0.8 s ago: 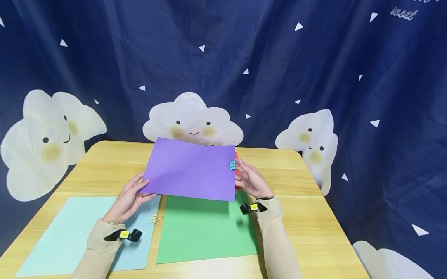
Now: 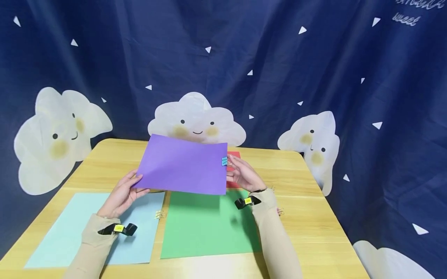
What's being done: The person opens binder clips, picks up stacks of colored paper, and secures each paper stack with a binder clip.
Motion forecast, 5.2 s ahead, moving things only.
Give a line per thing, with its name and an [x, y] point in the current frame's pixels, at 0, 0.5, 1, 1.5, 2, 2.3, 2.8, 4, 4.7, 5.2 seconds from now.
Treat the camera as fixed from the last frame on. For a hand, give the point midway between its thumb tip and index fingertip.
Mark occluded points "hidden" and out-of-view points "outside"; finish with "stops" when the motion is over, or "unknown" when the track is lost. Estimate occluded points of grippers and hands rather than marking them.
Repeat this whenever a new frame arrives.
purple paper stack: [183, 165] [163, 163] [145, 162] [133, 163] [127, 167] [128, 169] stops
teal binder clip: [225, 161] [205, 158] [188, 157] [175, 159] [171, 165] stops
left hand: [140, 173] [118, 172] [100, 171] unknown
right hand: [224, 157] [203, 154] [185, 154] [172, 161] [165, 170] [161, 172] [161, 173] [175, 161] [225, 164] [265, 174]

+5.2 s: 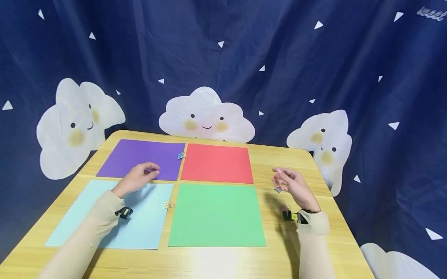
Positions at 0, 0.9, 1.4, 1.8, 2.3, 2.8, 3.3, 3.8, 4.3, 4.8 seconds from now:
green paper stack: [217, 213] [217, 213] [217, 213] [217, 213] [217, 213] [220, 213] [221, 212] [226, 211] [223, 210] [216, 204]
pink binder clip: [284, 209] [284, 209] [283, 208] [283, 209] [285, 209] [287, 205] [286, 204] [285, 203] [285, 199] [284, 197]
left hand: [157, 171] [181, 185] [182, 192] [182, 194] [184, 193] [185, 187] [187, 182] [188, 189] [187, 186] [181, 184]
right hand: [273, 170] [288, 192] [285, 206] [285, 211] [288, 211] [289, 205] [288, 203] [286, 202] [286, 199] [285, 197]

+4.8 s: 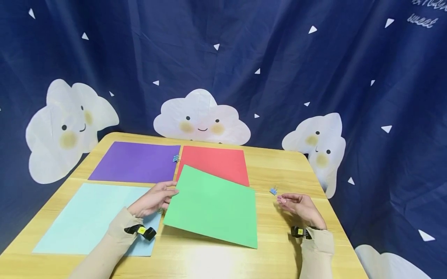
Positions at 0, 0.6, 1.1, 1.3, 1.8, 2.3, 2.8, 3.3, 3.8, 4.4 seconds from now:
green paper stack: [213, 207] [211, 197] [209, 193] stops
pink binder clip: [279, 199] [278, 194] [274, 192] [270, 192] [264, 191] [259, 192] [258, 192] [257, 193] stops
left hand: [176, 187] [172, 182] [167, 180] [167, 180] [165, 180] [166, 180] [166, 181] stops
right hand: [281, 199] [280, 195] [276, 194] [272, 194] [266, 192] [260, 193] [259, 194] stops

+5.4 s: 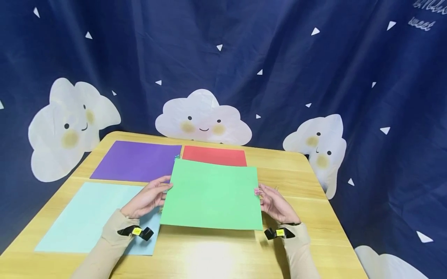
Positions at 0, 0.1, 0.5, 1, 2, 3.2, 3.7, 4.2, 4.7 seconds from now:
green paper stack: [213, 195] [213, 196] [212, 204] [216, 214] [216, 219] stops
pink binder clip: [257, 192] [257, 193] [255, 197] [258, 204] [258, 210] [256, 213] stops
left hand: [172, 182] [172, 184] [169, 189] [174, 199] [174, 208] [170, 210] stops
right hand: [258, 187] [258, 188] [255, 190] [258, 197] [257, 204] [257, 206] [260, 204] [262, 206] [263, 209]

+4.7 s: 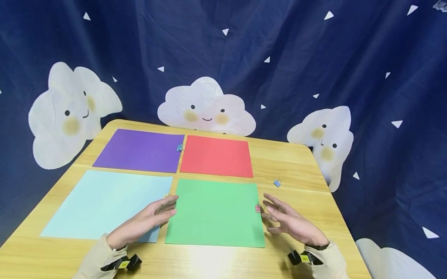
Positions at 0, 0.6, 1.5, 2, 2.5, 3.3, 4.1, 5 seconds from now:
red paper stack: [217, 156] [217, 156] [217, 156] [219, 157] [223, 159] stops
left hand: [175, 203] [176, 172] [186, 153] [193, 166] [199, 165] [197, 162] [194, 160] [188, 157]
right hand: [266, 202] [261, 180] [272, 165] [279, 179] [279, 180] [279, 182] [279, 181] [277, 173]

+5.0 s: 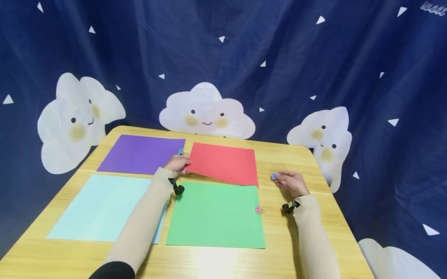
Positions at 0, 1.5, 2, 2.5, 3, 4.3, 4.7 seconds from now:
blue binder clip: [274, 177] [271, 174] [268, 171] [263, 172] [263, 169] stops
left hand: [189, 160] [181, 160] [178, 163] [179, 167] stops
right hand: [276, 175] [273, 174] [269, 172] [265, 173] [266, 170] [262, 171] [262, 169]

